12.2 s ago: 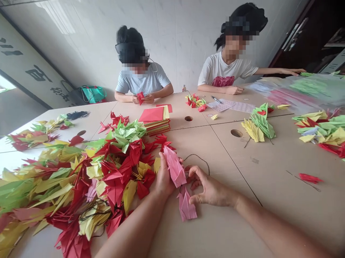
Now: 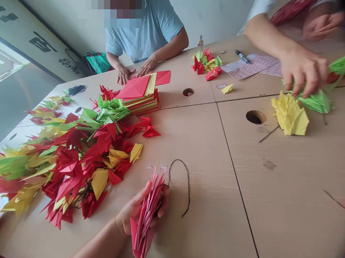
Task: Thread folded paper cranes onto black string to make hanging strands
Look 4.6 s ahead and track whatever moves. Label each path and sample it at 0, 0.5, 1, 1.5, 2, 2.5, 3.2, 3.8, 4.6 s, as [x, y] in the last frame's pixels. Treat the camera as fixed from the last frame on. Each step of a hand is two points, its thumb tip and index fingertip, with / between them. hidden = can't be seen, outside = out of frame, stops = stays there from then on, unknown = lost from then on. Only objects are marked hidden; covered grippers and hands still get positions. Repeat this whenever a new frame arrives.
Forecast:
pink paper cranes on black string: [148, 214] [147, 216] [138, 202] [135, 187] [147, 202] [141, 221] [141, 221] [142, 222] [174, 200]
left hand: [151, 182]/[166, 195] [152, 183]/[164, 194] [134, 176]/[147, 186] [131, 170]/[139, 170] [138, 193]/[148, 182] [132, 215]/[150, 185] [134, 220]/[151, 187] [115, 198]/[140, 174] [118, 167]/[114, 171]

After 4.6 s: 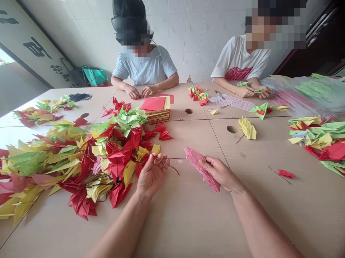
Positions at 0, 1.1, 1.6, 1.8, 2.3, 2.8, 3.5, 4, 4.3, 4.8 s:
pink paper cranes on black string: [202, 168] [187, 174] [186, 175] [186, 175] [189, 174] [197, 168] [191, 172] [188, 181] [185, 185] [194, 189]
left hand: [154, 154]/[154, 155] [180, 172]/[180, 164] [180, 169]/[180, 169] [180, 168]/[180, 170] [177, 166]/[178, 163] [170, 162]/[171, 161] [172, 164]/[172, 163] [176, 186]/[180, 184] [161, 212]/[166, 211] [186, 202]/[189, 181]
right hand: [199, 160]/[203, 169] [186, 169]/[186, 176] [185, 170]/[183, 174] [184, 170]/[183, 173] [188, 165]/[190, 172] [196, 158]/[199, 166] [200, 169]/[203, 154] [197, 190]/[200, 173] [200, 192]/[198, 177] [198, 193]/[195, 180]

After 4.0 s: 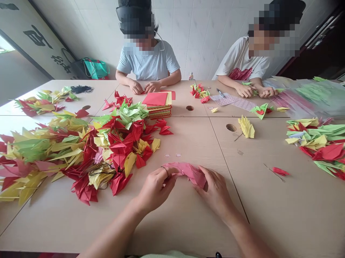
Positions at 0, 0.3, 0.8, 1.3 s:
pink paper cranes on black string: [187, 173] [183, 177] [191, 181] [188, 182]
left hand: [174, 176]/[179, 175] [160, 200]/[164, 199] [183, 192]/[187, 172] [179, 187]/[182, 180]
right hand: [195, 182]/[198, 167] [197, 184]/[195, 170] [196, 185]/[193, 173] [197, 185]/[190, 174]

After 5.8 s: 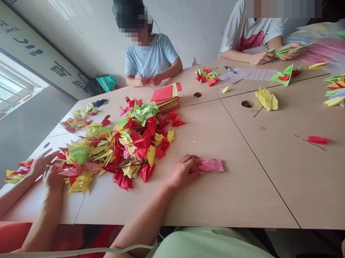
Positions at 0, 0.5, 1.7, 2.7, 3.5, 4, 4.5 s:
pink paper cranes on black string: [207, 165] [206, 165] [207, 164] [208, 162] [203, 159] stops
left hand: [204, 173]/[204, 163] [204, 173]/[203, 160] [199, 170]/[200, 161] [207, 169]/[205, 167] [197, 170]/[201, 171] [176, 177]/[174, 170] [126, 181]/[117, 173]

